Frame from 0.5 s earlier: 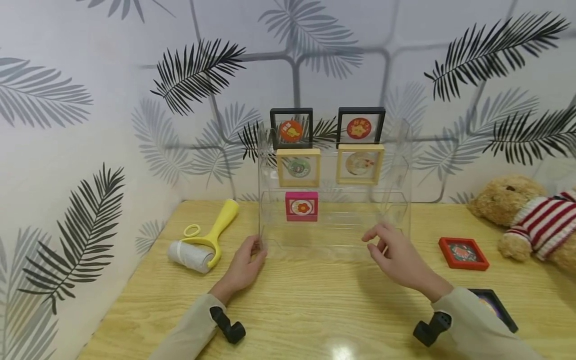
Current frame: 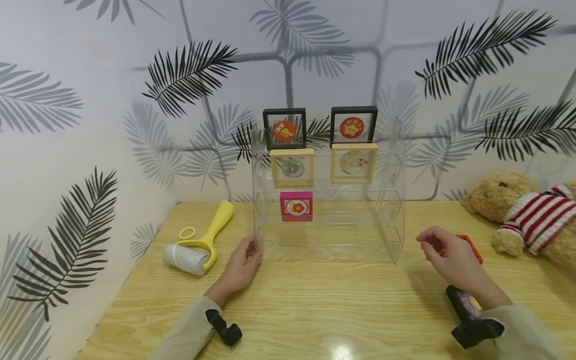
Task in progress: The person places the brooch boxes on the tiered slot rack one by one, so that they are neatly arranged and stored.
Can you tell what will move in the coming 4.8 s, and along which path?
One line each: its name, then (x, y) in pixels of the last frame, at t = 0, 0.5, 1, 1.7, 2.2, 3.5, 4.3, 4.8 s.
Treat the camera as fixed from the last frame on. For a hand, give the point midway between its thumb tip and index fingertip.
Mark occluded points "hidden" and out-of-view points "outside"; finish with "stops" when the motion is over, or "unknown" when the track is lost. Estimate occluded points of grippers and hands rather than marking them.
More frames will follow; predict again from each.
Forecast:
red brooch box: (470, 249) (470, 249) (458, 248) (455, 253) (450, 255) (410, 203) (355, 202) (355, 205)
right hand: (409, 237) (450, 230) (448, 238) (448, 247) (446, 251) (420, 201) (360, 190) (362, 191)

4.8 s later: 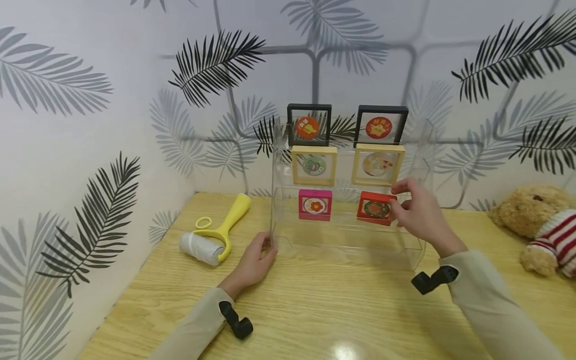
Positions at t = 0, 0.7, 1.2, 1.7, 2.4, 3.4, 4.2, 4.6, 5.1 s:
black box with purple and yellow brooch: (500, 324) (500, 324) (500, 324) (500, 324) (500, 318) (411, 265) (326, 230) (313, 241) (312, 240)
right hand: (384, 194) (414, 221) (445, 256) (476, 286) (489, 306) (414, 250) (335, 222) (319, 231) (324, 232)

